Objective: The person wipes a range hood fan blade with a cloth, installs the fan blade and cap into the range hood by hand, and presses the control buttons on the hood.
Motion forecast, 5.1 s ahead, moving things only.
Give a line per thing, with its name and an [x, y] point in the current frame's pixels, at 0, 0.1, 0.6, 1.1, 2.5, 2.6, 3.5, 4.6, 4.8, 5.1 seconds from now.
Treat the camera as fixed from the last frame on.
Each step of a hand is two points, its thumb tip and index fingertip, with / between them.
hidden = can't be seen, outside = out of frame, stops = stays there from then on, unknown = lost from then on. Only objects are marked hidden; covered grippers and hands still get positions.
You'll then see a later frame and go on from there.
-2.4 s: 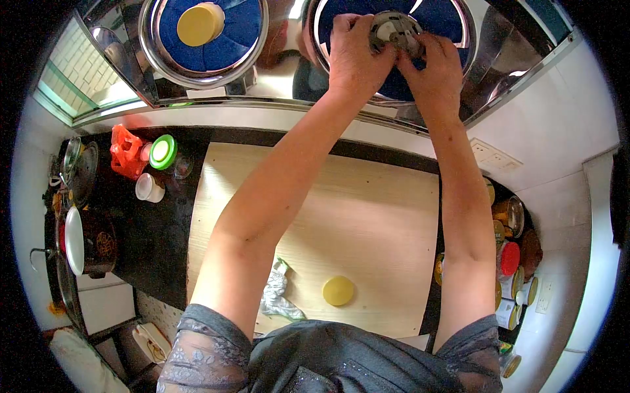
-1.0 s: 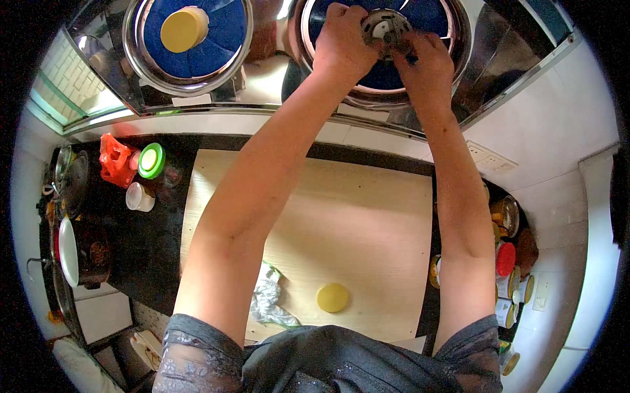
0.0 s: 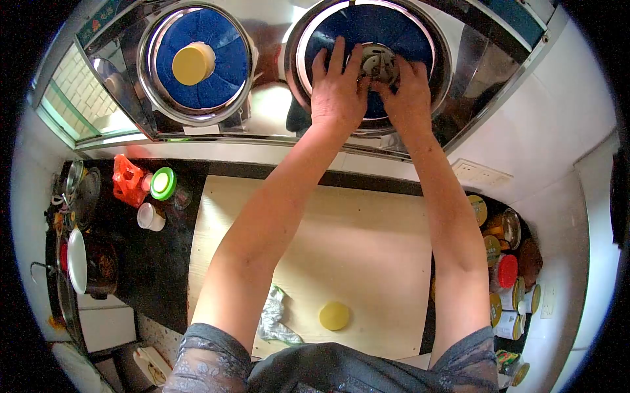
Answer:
blue fan blade with metal hub: [372, 62] [373, 62] [372, 63] [371, 66] [377, 74] [377, 74] [365, 64] [352, 67] stops
round yellow fan cap: [335, 315] [335, 315] [335, 315] [335, 315] [339, 326] [342, 326] [380, 72] [370, 71] [367, 71] [373, 71]
left hand: [362, 78]/[360, 45] [363, 78]/[360, 44] [367, 73]/[366, 38] [357, 87]/[352, 39] [323, 209]/[331, 190] [320, 205]/[326, 185] [354, 87]/[363, 43] [351, 88]/[345, 43] stops
right hand: [375, 82]/[397, 53] [375, 84]/[398, 58] [375, 83]/[399, 65] [379, 87]/[393, 51] [334, 336]/[329, 314] [339, 339]/[332, 317] [381, 93]/[377, 52] [374, 91]/[352, 61] [371, 92]/[343, 67] [373, 93]/[357, 57]

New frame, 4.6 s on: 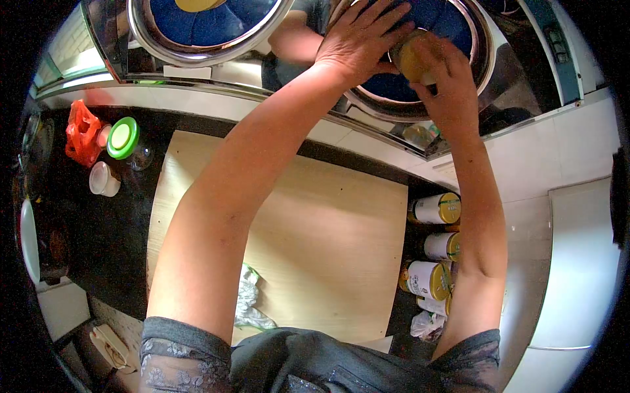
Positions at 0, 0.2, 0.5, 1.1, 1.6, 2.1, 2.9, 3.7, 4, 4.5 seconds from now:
blue fan blade with metal hub: [409, 49] [408, 50] [409, 51] [414, 49] [415, 49] [413, 50] [416, 49] [417, 53] stops
round yellow fan cap: [418, 58] [414, 57] [417, 58] [420, 55] [421, 57] [417, 56] [423, 59] [426, 61] [426, 59] [431, 61]
left hand: [393, 67]/[410, 23] [394, 68]/[411, 24] [397, 67]/[411, 25] [395, 71]/[412, 24] [410, 73]/[410, 27] [408, 73]/[413, 26] [404, 57]/[413, 30] [408, 64]/[409, 33] [411, 65]/[414, 31] [406, 68]/[410, 31]
right hand: [416, 79]/[414, 43] [413, 79]/[400, 45] [412, 80]/[416, 41] [392, 58]/[442, 55] [422, 63]/[444, 40] [418, 79]/[422, 36] [420, 84]/[444, 40] [406, 78]/[425, 39] [407, 77]/[440, 42] [407, 77]/[446, 60]

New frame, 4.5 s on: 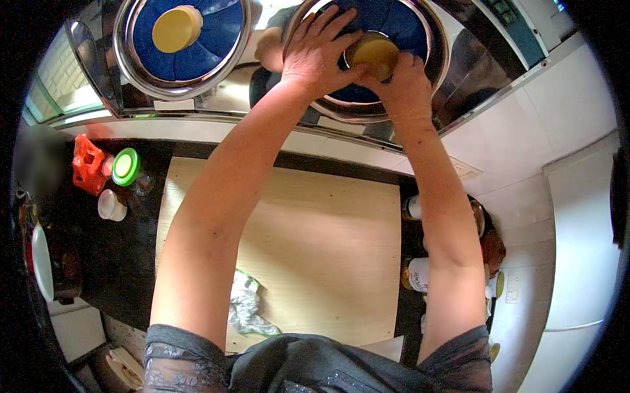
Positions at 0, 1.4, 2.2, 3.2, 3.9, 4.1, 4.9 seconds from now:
right hand: [363, 79]/[399, 55] [367, 83]/[379, 44] [364, 91]/[394, 62] [384, 88]/[399, 59] [386, 100]/[398, 73] [390, 78]/[397, 43] [366, 111]/[388, 75]

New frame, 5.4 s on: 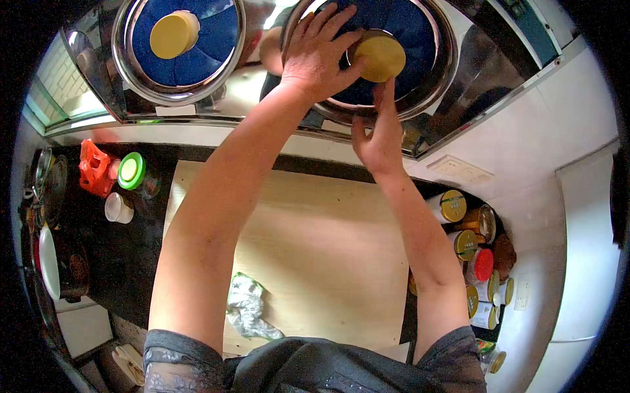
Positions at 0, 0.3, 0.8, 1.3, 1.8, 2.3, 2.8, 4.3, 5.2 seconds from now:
left hand: [360, 63]/[358, 31] [361, 62]/[360, 31] [364, 65]/[362, 31] [364, 69]/[359, 32] [352, 65]/[356, 30] [344, 60]/[360, 32] [341, 59]/[360, 31] [336, 70]/[362, 32] [287, 273]/[293, 243]
right hand: [358, 116]/[383, 75] [393, 74]/[416, 37] [392, 81]/[424, 40] [387, 83]/[424, 49] [361, 71]/[398, 42] [367, 77]/[377, 36] [364, 79]/[372, 36] [373, 77]/[370, 33] [470, 31]/outside

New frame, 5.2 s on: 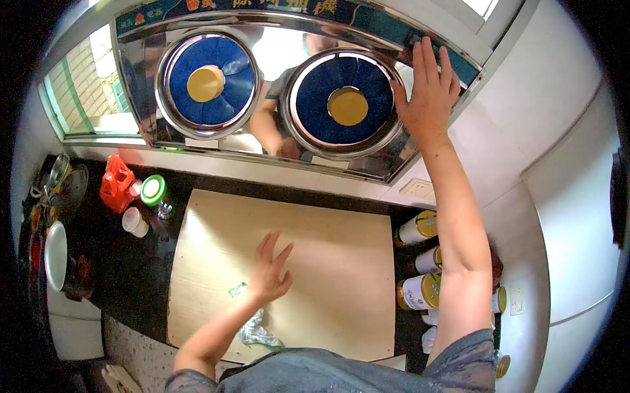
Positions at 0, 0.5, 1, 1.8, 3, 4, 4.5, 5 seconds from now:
left hand: [286, 273]/[291, 245] [255, 322]/[248, 302] [256, 320]/[248, 302] [258, 321]/[248, 303] [284, 309]/[277, 289] [288, 331]/[280, 311] stops
right hand: [397, 80]/[418, 43] [411, 84]/[414, 41] [412, 83]/[418, 37] [416, 96]/[426, 50] [417, 95]/[422, 50] [413, 90]/[419, 49] [414, 95]/[420, 56] [414, 96]/[421, 55]

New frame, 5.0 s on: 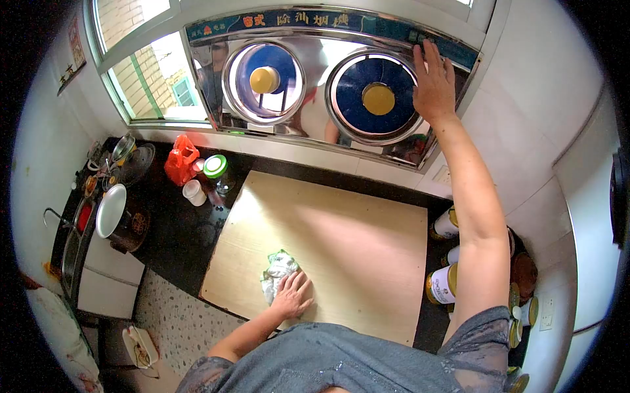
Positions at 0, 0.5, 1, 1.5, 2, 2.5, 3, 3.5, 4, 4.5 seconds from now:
right hand: [422, 82]/[417, 46] [425, 85]/[420, 50] [421, 83]/[411, 47] [422, 78]/[408, 47] [416, 83]/[404, 49] [414, 74]/[402, 38] [422, 75]/[412, 40] [429, 77]/[419, 43] [421, 84]/[413, 48] [412, 81]/[402, 46]

